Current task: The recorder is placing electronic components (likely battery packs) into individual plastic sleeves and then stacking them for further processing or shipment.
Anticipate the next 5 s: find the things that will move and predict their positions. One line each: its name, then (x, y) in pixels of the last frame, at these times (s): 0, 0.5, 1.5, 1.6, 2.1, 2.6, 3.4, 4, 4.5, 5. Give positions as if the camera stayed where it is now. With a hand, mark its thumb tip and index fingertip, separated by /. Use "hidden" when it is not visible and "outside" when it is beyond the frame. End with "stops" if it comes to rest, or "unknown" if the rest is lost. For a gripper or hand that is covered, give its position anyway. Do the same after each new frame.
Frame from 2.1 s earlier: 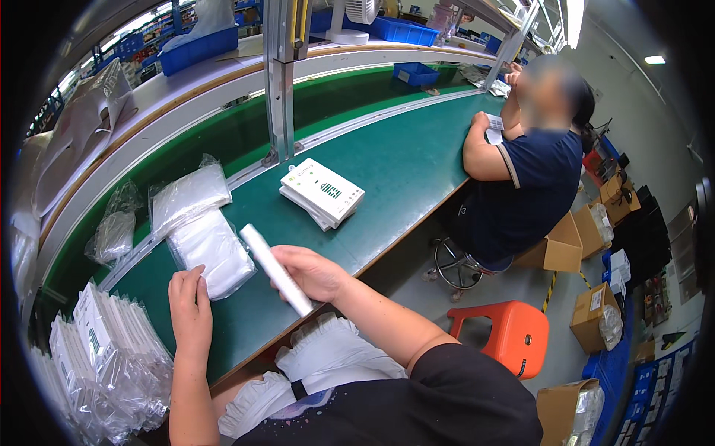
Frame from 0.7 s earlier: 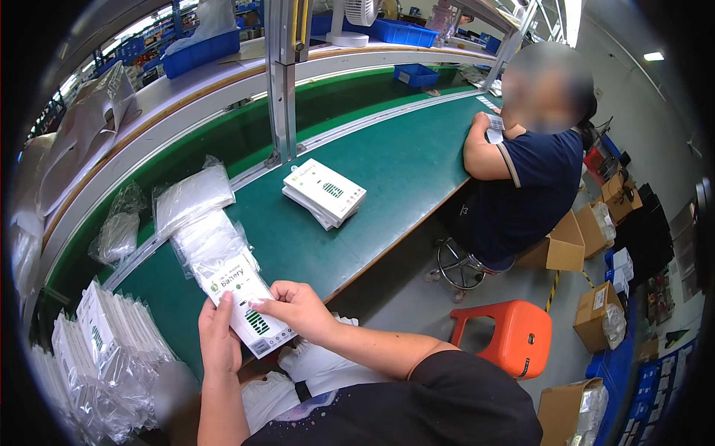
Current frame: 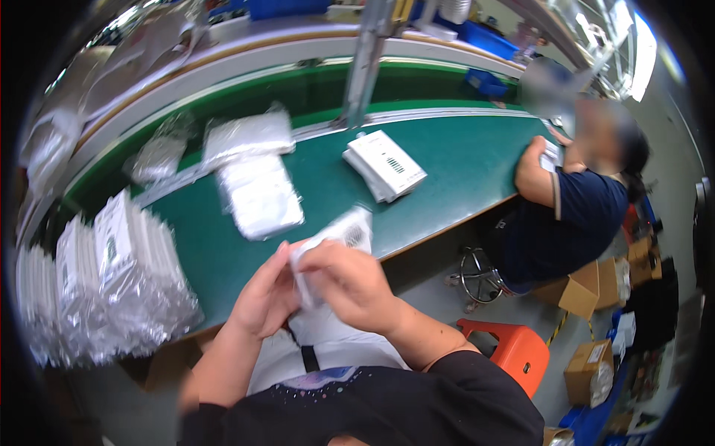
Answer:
white battery box: (332, 251) (255, 265) (99, 242) stops
white battery box: (388, 161) (388, 161) (388, 161) (379, 154) (371, 183) (299, 254) (307, 242) (312, 250) (320, 234) (320, 190)
clear plastic sleeve: (334, 248) (255, 267) (100, 251) stops
clear plastic sleeve: (261, 196) (261, 196) (261, 196) (261, 196) (261, 196) (256, 190) (262, 190) (264, 196) (313, 184) (324, 182)
left hand: (290, 249)/(318, 242) (233, 289)/(234, 243) (244, 251)/(243, 225) (261, 242)/(265, 225) (256, 222)/(265, 207) (262, 218)/(265, 207) (254, 228)/(252, 212) (260, 226)/(261, 216) (292, 230)/(292, 220) (314, 248)/(325, 225)
right hand: (316, 273)/(301, 264) (334, 237)/(333, 231) (369, 147)/(387, 128) (365, 157)/(394, 127) (386, 164)/(361, 161) (300, 233)/(280, 217) (310, 226)/(298, 210) (313, 239)/(302, 215) (333, 226)/(339, 229) (332, 248)/(362, 176)

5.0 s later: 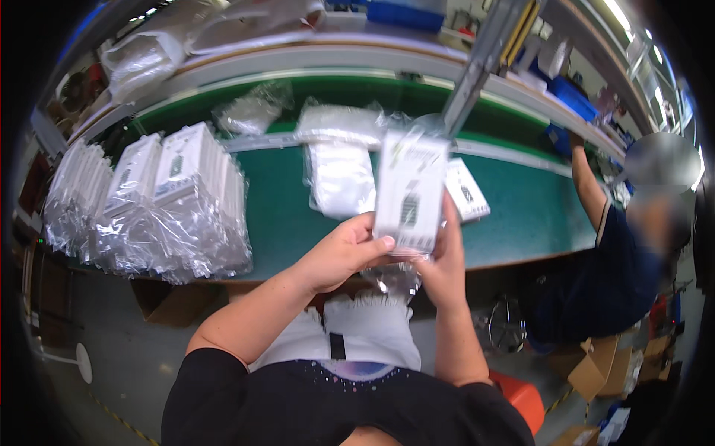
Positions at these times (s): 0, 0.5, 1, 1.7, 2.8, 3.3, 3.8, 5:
white battery box: (410, 192) (415, 235) (298, 187) (335, 237) hidden hidden hidden hidden
white battery box: (467, 190) (467, 190) (467, 190) (467, 190) (451, 181) (474, 194) (417, 292) (383, 229)
clear plastic sleeve: (411, 187) (413, 235) (294, 189) (328, 240) hidden hidden hidden hidden
clear plastic sleeve: hidden hidden (407, 248) (393, 259) (404, 219) (404, 219) (406, 206) (383, 211)
left hand: (391, 240)/(404, 225) (373, 233)/(394, 231) (255, 224)/(256, 181) (299, 253)/(309, 225) (374, 277)/(381, 267) (394, 253)/(387, 248) (395, 239)/(396, 232) (379, 201)/(382, 197)
right hand: (404, 246)/(448, 193) (369, 285)/(364, 255) (442, 224)/(447, 210) (401, 231)/(402, 228) (435, 174)/(459, 160) (478, 189)/(471, 178) (431, 271)/(414, 249) (394, 253)/(400, 230)

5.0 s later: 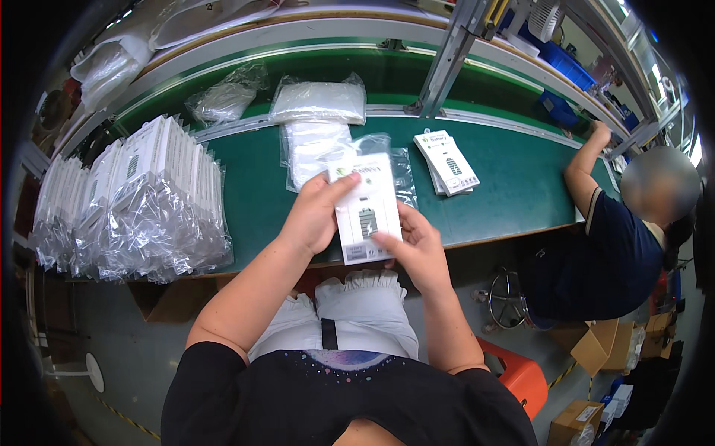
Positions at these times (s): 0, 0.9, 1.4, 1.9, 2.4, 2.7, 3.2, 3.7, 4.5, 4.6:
white battery box: (365, 207) (412, 225) (355, 236) (137, 145) hidden hidden hidden hidden hidden hidden
white battery box: (448, 161) (448, 161) (448, 161) (448, 161) (448, 161) (440, 155) (470, 229) (404, 283) (399, 269) (401, 271)
clear plastic sleeve: (363, 187) (409, 228) (350, 239) (137, 147) hidden hidden hidden hidden hidden hidden
left hand: (358, 177)/(363, 172) (378, 221)/(402, 216) (315, 252)/(338, 220) (131, 178)/(125, 147) (261, 210)/(267, 190) (381, 253)/(379, 243) (384, 239)/(373, 233) (380, 228)/(373, 222) (376, 212)/(374, 210) (371, 215)/(373, 207)
right hand: (379, 232)/(385, 206) (395, 266)/(384, 255) (415, 212)/(410, 211) (423, 212)/(417, 208) (454, 150)/(473, 140) (433, 168)/(462, 146) (494, 219)/(451, 211) (420, 271)/(397, 239) (410, 259)/(402, 226) (412, 260)/(402, 228)

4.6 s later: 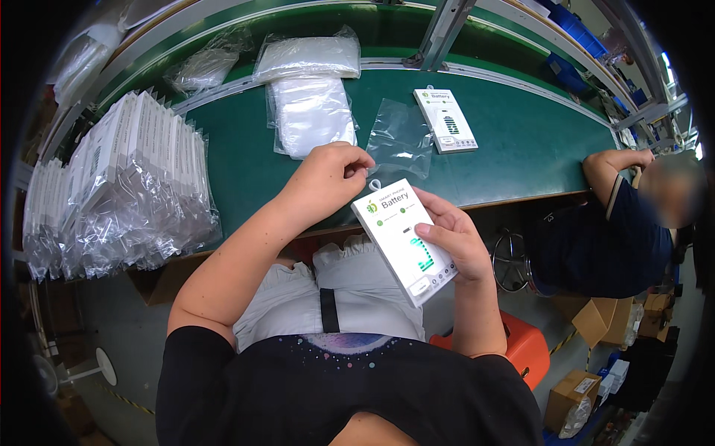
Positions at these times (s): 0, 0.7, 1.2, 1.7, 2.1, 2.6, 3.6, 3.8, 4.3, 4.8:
white battery box: (406, 241) (409, 235) (405, 222) (370, 202) (394, 133) (411, 204) hidden (55, 180) (80, 179) (75, 175)
clear plastic sleeve: (400, 139) (394, 137) (387, 137) (371, 187) (393, 137) (405, 204) hidden (53, 185) (79, 187) (74, 183)
left hand: (370, 176)/(371, 167) (368, 172)/(369, 166) (364, 183)/(371, 174) (359, 179)/(366, 168) (372, 198)/(392, 192) (361, 208)/(390, 196) unknown
right hand: (416, 227)/(404, 189) (423, 217)/(425, 181) (415, 210)/(410, 181) (386, 211)/(385, 216) (406, 213)/(440, 150) (361, 250)/(360, 229) (435, 205)/(429, 211) (427, 203)/(421, 209) (416, 192)/(411, 203) (421, 88)/(427, 88)

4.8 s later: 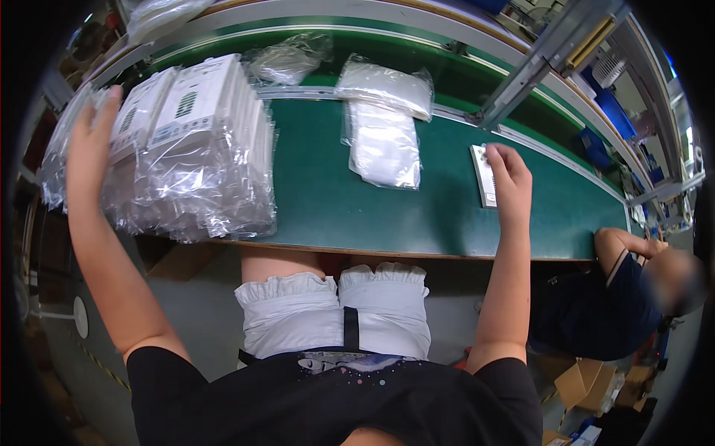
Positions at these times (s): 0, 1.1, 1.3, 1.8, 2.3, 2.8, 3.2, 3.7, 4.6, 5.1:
white battery box: (486, 176) (406, 233) (400, 217) (405, 208) (368, 187) (442, 249) (409, 243) (395, 191) (205, 81) (205, 81)
clear plastic sleeve: (383, 145) (391, 147) (390, 141) (394, 150) (363, 175) (438, 251) (404, 246) (389, 194) (202, 92) (202, 92)
left hand: (113, 91)/(102, 99) (374, 178)/(378, 168) (365, 175)/(367, 168) (371, 194)/(374, 186) (365, 179)/(372, 166) (394, 215)/(416, 231) (390, 240)/(408, 216) (367, 204)/(383, 158) (365, 155)/(343, 81) (335, 163)/(310, 137)
right hand: (491, 152)/(492, 151) (419, 212)/(399, 189) (410, 200)/(394, 181) (417, 197)/(420, 201) (388, 240)/(408, 189) (461, 244)/(454, 238) (448, 221)/(450, 199) (473, 211)/(465, 215) (457, 209)/(452, 211) (463, 211)/(459, 213)

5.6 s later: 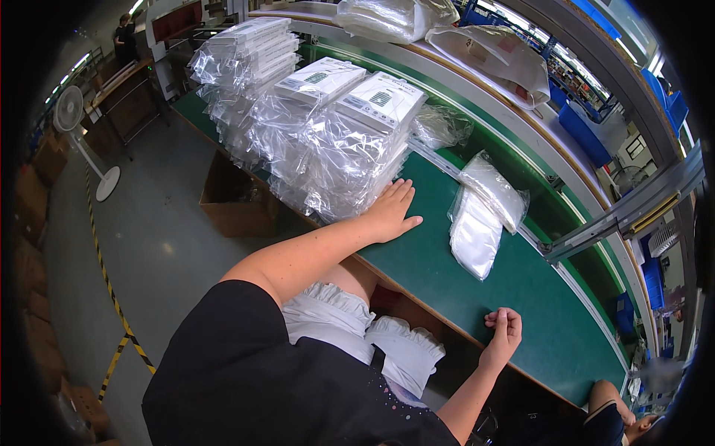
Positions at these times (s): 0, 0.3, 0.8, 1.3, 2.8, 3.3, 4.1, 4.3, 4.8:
white battery box: (320, 79) (320, 79) (320, 79) (336, 84) (318, 70) (322, 73) stops
white battery box: (381, 99) (381, 99) (381, 99) (399, 107) (370, 87) (378, 92) stops
clear plastic sleeve: (313, 85) (313, 85) (313, 85) (331, 90) (312, 75) (315, 79) stops
clear plastic sleeve: (377, 106) (377, 106) (377, 106) (394, 114) (365, 93) (373, 99) stops
double stack of sleeved boxes: (335, 140) (335, 140) (335, 140) (352, 145) (327, 134) (333, 135) stops
left hand: (419, 219)/(410, 188) (410, 242)/(412, 213) (259, 139)/(274, 148) (303, 104)/(319, 113) unknown
right hand: (504, 310)/(500, 309) (520, 307)/(505, 304) (466, 205)/(428, 205) (402, 138)/(386, 150) (403, 107)/(372, 136) (417, 129)/(386, 154) (408, 135)/(383, 154) stops

